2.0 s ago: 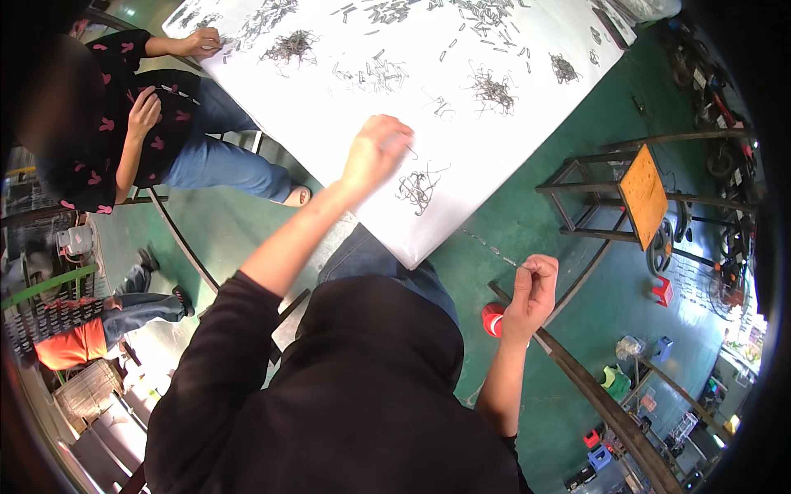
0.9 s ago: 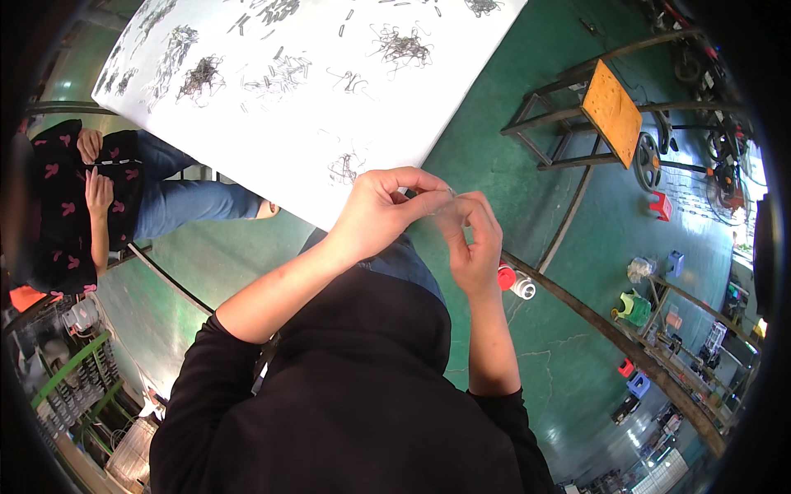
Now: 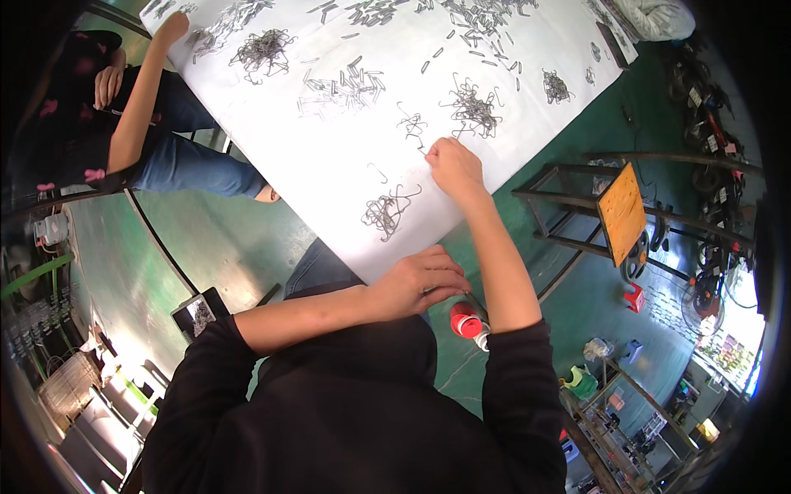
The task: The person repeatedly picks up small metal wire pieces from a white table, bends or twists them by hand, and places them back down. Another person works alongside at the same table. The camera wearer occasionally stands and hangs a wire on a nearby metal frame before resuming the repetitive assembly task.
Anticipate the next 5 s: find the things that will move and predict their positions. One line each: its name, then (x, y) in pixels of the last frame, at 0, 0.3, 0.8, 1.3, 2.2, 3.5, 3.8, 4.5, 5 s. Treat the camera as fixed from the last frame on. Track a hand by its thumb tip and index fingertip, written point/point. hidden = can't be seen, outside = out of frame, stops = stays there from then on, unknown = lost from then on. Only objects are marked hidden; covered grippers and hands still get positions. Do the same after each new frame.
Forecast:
bent wire hook: (421, 149) (481, 208) (490, 291) hidden hidden hidden hidden hidden hidden
bent wire hook: hidden hidden hidden hidden hidden hidden (431, 135) (489, 287) hidden
left hand: (455, 292)/(466, 288) (452, 294)/(460, 289) (458, 291)/(473, 290) (423, 182)/(429, 167) (454, 208)/(458, 205) (464, 287)/(463, 280) (457, 284)/(461, 280) (456, 288)/(463, 283) (429, 175)/(431, 164)
right hand: (428, 156)/(435, 153) (482, 216)/(481, 214) (487, 302)/(483, 296) (492, 300)/(497, 298) (468, 278)/(474, 277) (412, 127)/(418, 129) (435, 139)/(440, 138) (481, 293)/(484, 291) (492, 296)/(500, 297)

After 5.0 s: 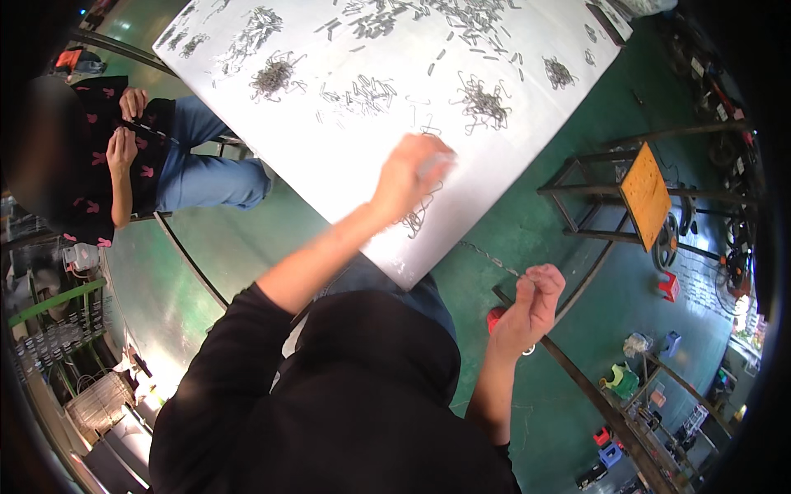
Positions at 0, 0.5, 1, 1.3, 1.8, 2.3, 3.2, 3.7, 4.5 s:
bent wire hook: (432, 131) (432, 131) (432, 131) (432, 131) (430, 131) (428, 132) (522, 269) hidden hidden
oval metal link: hidden hidden (459, 149) (504, 246) hidden hidden hidden hidden hidden
left hand: (447, 168)/(447, 157) (383, 78)/(381, 75) (448, 152)/(456, 145) (496, 252)/(499, 248) (487, 270)/(491, 264) (480, 270)/(484, 262) (492, 268)/(505, 261) (410, 122)/(409, 115) (499, 224)/(501, 221)
right hand: (521, 279)/(528, 279) (510, 266)/(519, 262) (492, 264)/(501, 264) (492, 272)/(499, 272) (512, 244)/(516, 237) (437, 133)/(443, 129) (519, 274)/(522, 272) (532, 268)/(538, 266) (510, 263)/(516, 262)

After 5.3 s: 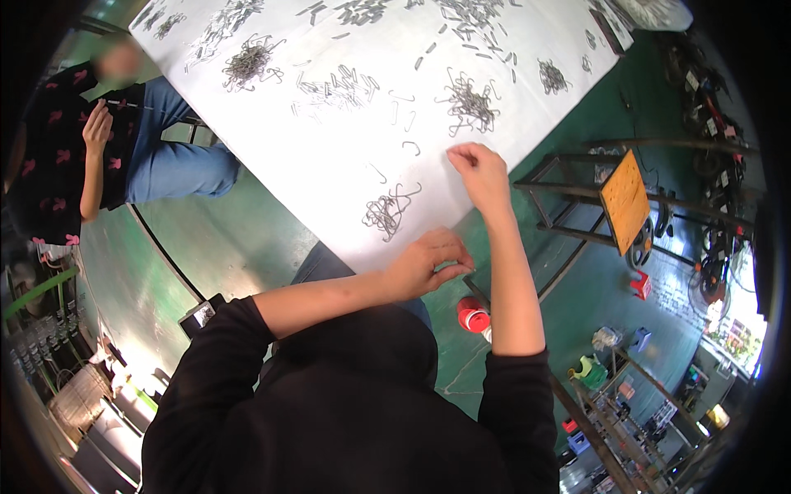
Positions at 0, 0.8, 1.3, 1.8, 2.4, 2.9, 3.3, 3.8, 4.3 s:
bent wire hook: (410, 120) (405, 119) (499, 255) (492, 306) hidden hidden hidden hidden hidden
oval metal link: hidden hidden hidden hidden hidden hidden hidden (476, 242) (480, 284)
left hand: (462, 273)/(468, 264) (456, 279)/(457, 272) (457, 283)/(461, 279) (459, 288)/(465, 284) (369, 97)/(368, 92) (376, 82)/(377, 76) (372, 77)/(375, 70) (466, 245)/(471, 239) (465, 281)/(473, 278)
right hand: (453, 156)/(454, 153) (405, 120)/(413, 120) (497, 251)/(495, 242) (485, 291)/(486, 285) (489, 290)/(498, 290) (483, 277)/(493, 274) (478, 284)/(488, 284) (466, 287)/(475, 289) (469, 281)/(475, 280)

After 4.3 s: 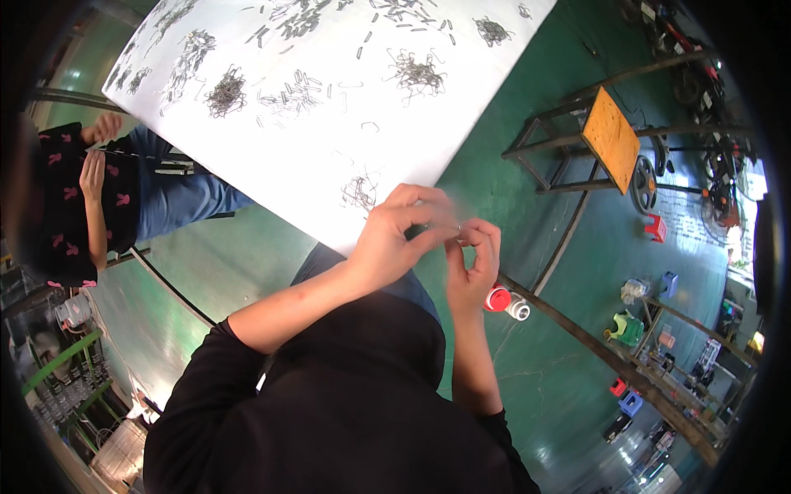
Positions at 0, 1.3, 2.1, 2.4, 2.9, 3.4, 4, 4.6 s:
bent wire hook: hidden (406, 108) (393, 123) (447, 156) (472, 244) hidden hidden hidden
left hand: (442, 230)/(450, 224) (439, 268)/(441, 259) (434, 260)/(440, 251) (439, 257)/(443, 249) (443, 256)/(448, 247) (396, 173)/(396, 164) (325, 98)/(328, 88) (437, 225)/(443, 218)
right hand: (452, 234)/(458, 231) (423, 114)/(419, 103) (394, 125)/(398, 123) (444, 167)/(442, 167) (468, 252)/(470, 249) (465, 250)/(477, 247) (446, 240)/(456, 238) (437, 235)/(447, 233)

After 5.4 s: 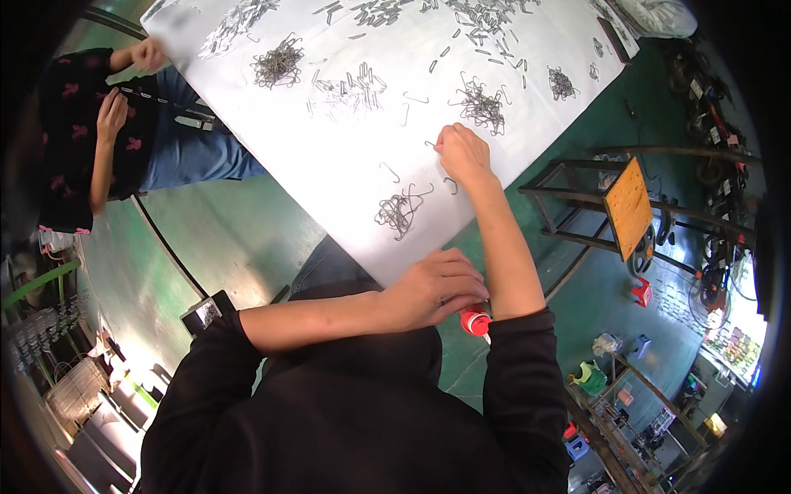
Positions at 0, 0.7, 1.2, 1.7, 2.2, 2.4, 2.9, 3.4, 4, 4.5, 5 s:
metal chain of links and hooks: hidden hidden (488, 292) (492, 265) (482, 268) (475, 274) hidden hidden hidden hidden (483, 288)
bent wire hook: (431, 144) (514, 314) hidden hidden hidden hidden hidden hidden hidden hidden hidden
bent wire hook: (405, 114) (405, 114) (405, 114) (405, 114) (405, 114) (405, 114) (406, 115) (406, 116) (521, 230) (514, 337) hidden
oval metal link: hidden hidden hidden hidden (439, 121) (504, 236) (507, 292) hidden hidden hidden hidden
left hand: (472, 302)/(483, 296) (485, 307)/(495, 304) (421, 146)/(427, 137) (379, 85)/(380, 78) (429, 129)/(434, 121) (494, 240)/(497, 236) (492, 292)/(502, 284) (474, 301)/(479, 296) (478, 312)/(483, 307) (479, 315)/(486, 309) (423, 159)/(423, 151)
right hand: (439, 146)/(445, 145) (505, 315)/(509, 313) (516, 317)/(525, 320) (513, 294)/(523, 295) (495, 285)/(506, 284) (490, 289)/(500, 285) (491, 289)/(500, 278) (420, 120)/(425, 122) (507, 230)/(506, 225) (503, 318)/(506, 317) (504, 314)/(513, 316)

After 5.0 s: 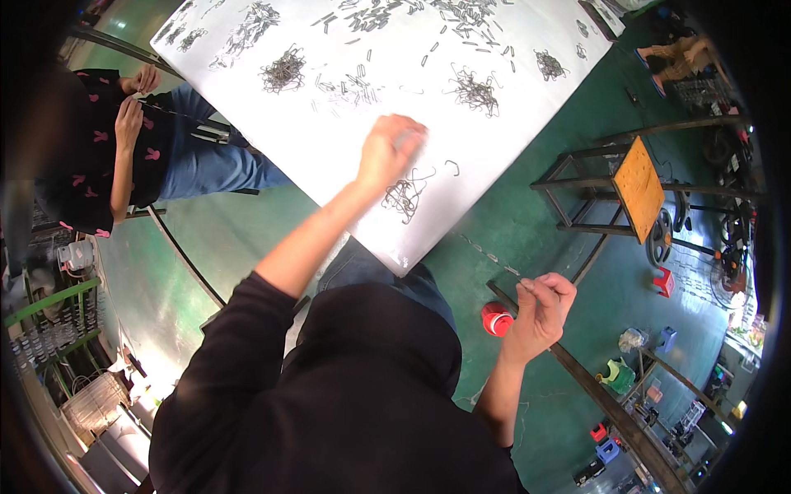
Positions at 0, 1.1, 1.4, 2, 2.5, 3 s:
bent wire hook: (411, 90) (411, 90) (411, 92) (409, 94) (572, 179) (559, 340)
oval metal link: hidden (511, 227) (516, 245) hidden hidden hidden
left hand: (422, 143)/(422, 136) (497, 232)/(500, 230) (500, 250)/(508, 240) (513, 276)/(513, 271) (513, 267)/(523, 263) (526, 309)/(540, 307)
right hand: (515, 282)/(524, 282) (491, 250)/(501, 245) (498, 257)/(505, 246) (419, 99)/(424, 97) (563, 195)/(561, 187) (548, 334)/(548, 329)

